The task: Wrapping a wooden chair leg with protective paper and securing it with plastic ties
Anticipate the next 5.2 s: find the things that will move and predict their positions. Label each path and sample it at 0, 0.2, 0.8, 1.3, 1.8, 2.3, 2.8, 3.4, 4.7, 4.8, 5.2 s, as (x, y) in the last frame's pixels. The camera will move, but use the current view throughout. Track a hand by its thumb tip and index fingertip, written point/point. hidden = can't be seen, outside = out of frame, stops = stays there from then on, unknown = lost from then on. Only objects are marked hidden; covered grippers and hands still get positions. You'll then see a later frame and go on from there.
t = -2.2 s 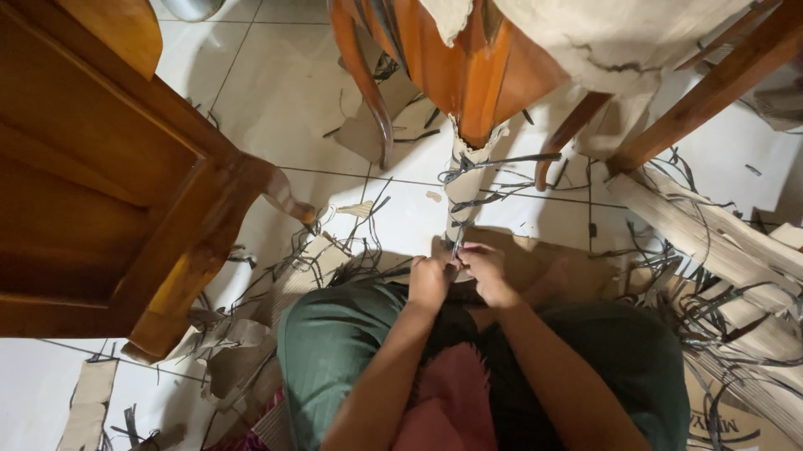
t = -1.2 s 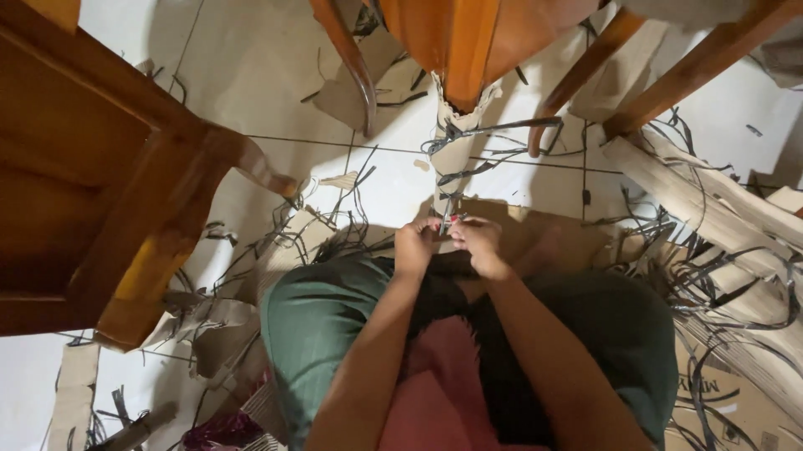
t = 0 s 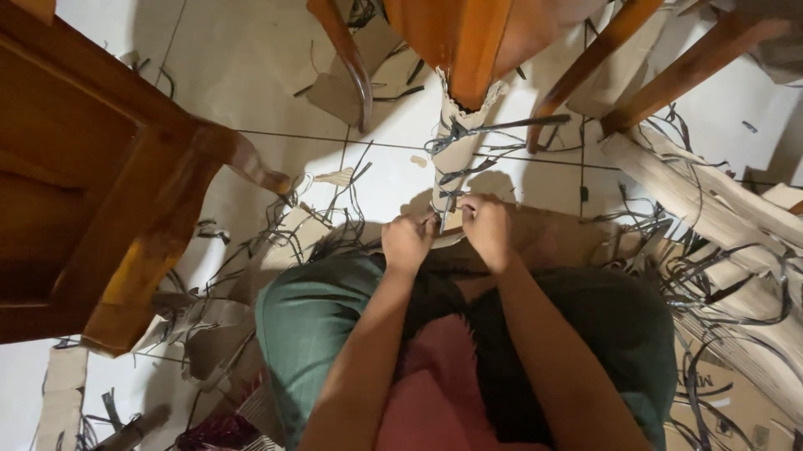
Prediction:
left hand: (436, 222)/(424, 226) (438, 220)/(424, 231) (441, 221)/(439, 217) (443, 221)/(437, 214) (447, 221)/(441, 214) (443, 221)/(440, 213) (444, 224)/(441, 216) (444, 224)/(441, 218) (435, 222)/(429, 215) (435, 222)/(428, 215) (437, 224)/(434, 218)
right hand: (464, 207)/(459, 204) (456, 213)/(454, 211) (464, 206)/(460, 208) (451, 219)/(455, 218) (447, 228)/(448, 220) (457, 222)/(452, 217) (449, 216)/(448, 209) (451, 215)/(453, 208) (444, 216)/(447, 222) (445, 217)/(448, 223) (448, 207)/(447, 222)

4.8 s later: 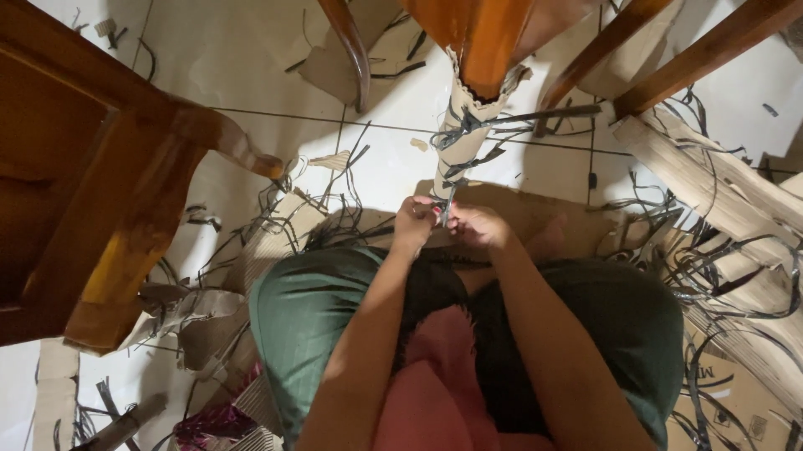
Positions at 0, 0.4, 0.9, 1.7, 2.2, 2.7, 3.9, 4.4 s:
left hand: (436, 210)/(428, 202) (438, 212)/(435, 206) (439, 216)/(450, 206) (435, 215)/(447, 207) (437, 213)/(447, 206) (435, 215)/(449, 206) stops
right hand: (447, 204)/(449, 210) (450, 194)/(449, 209) (458, 189)/(456, 206) (448, 203)/(446, 207) (448, 205)/(442, 207) (451, 202)/(452, 203) (456, 201)/(455, 200) (450, 205)/(454, 201)

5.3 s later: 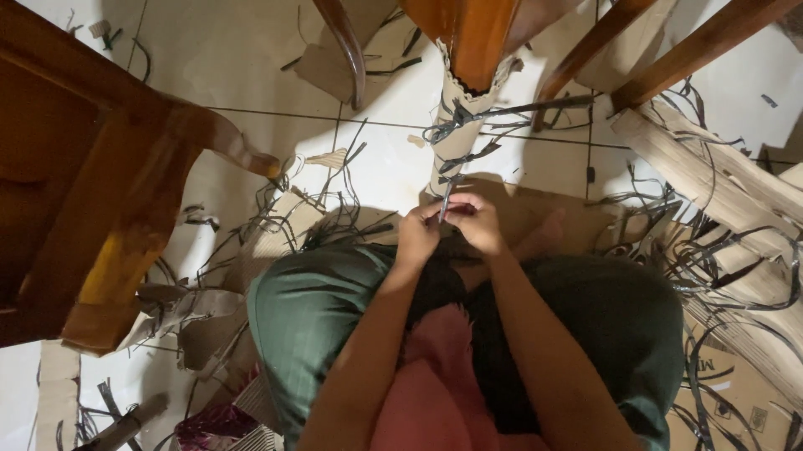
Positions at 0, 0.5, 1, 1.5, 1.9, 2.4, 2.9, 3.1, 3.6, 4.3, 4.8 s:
left hand: (436, 217)/(449, 204) (436, 216)/(452, 202) (443, 217)/(451, 201) (442, 216)/(454, 207) (441, 218)/(453, 204) (442, 219)/(452, 202) (439, 219)/(450, 201) (440, 220)/(448, 202) (439, 221)/(444, 202) (435, 221)/(445, 205) (429, 220)/(426, 207)
right hand: (446, 215)/(451, 198) (455, 211)/(454, 199) (449, 210)/(451, 199) (447, 205)/(454, 202) (450, 205)/(452, 199) (452, 202)/(451, 195) (449, 201)/(451, 207) (446, 200)/(448, 206) (446, 199)/(451, 201) (448, 200)/(454, 191) (453, 196)/(460, 189)

